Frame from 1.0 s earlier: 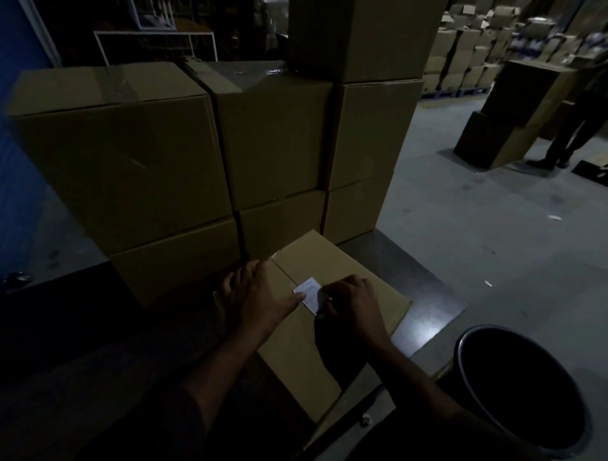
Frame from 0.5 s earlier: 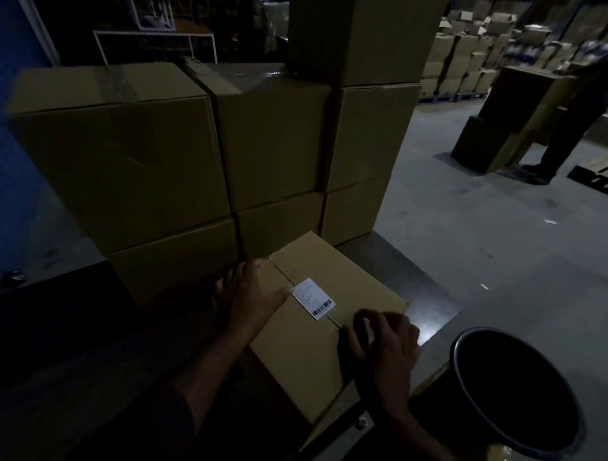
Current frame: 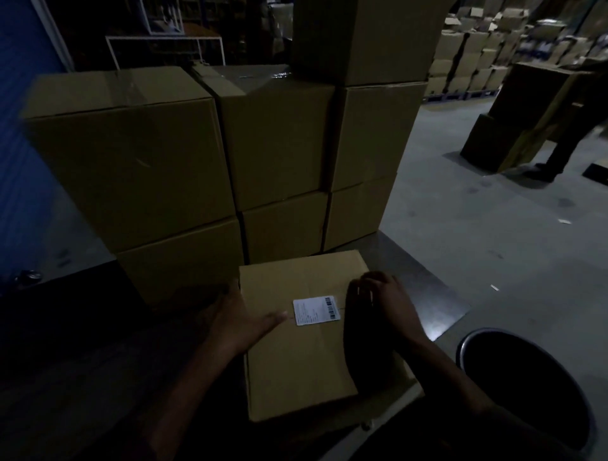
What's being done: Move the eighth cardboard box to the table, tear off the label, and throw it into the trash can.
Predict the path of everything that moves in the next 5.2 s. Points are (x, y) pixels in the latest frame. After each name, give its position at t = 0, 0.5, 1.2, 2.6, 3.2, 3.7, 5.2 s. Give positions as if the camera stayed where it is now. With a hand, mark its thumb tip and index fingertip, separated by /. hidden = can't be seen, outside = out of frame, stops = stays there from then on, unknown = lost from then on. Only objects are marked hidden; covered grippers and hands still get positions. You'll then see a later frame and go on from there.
brown cardboard box: (315, 337) (315, 342) (317, 342) (315, 345) (316, 344) (316, 344) (287, 343)
white barcode label: (316, 310) (315, 308) (313, 308) (310, 310) (309, 309) (311, 306) (571, 407)
left hand: (287, 309)/(243, 276) (317, 311)/(265, 265) (316, 312)/(266, 266) (296, 295)/(266, 276) (297, 294)/(266, 276) (280, 288)/(268, 278) (512, 375)/(507, 347)
right hand: (358, 298)/(353, 281) (330, 308)/(334, 304) (332, 315)/(337, 309) (324, 285)/(334, 290) (319, 279)/(330, 291) (313, 282)/(326, 301) (542, 413)/(545, 405)

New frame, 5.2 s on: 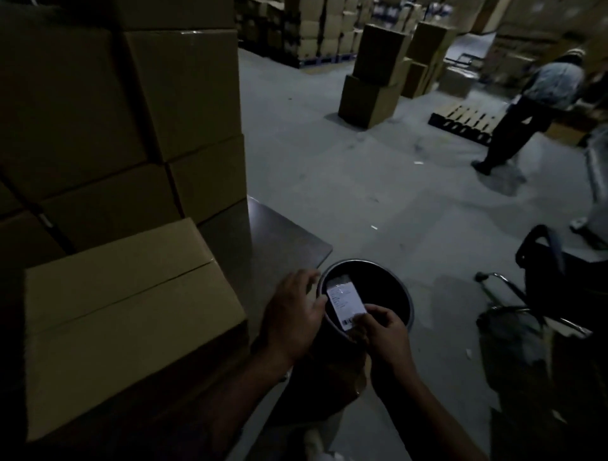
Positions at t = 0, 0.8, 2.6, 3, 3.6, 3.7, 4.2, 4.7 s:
brown cardboard box: (133, 333) (133, 333) (167, 318) (167, 317) outside outside outside outside
white barcode label: (346, 302) (366, 317) hidden hidden hidden hidden hidden hidden
left hand: (325, 292)/(320, 270) (340, 291)/(334, 277) (69, 353)/(41, 355) unknown
right hand: (356, 314)/(360, 308) (367, 312)/(377, 316) (197, 309)/(215, 289) (296, 405)/(269, 335) (198, 28)/outside outside outside outside

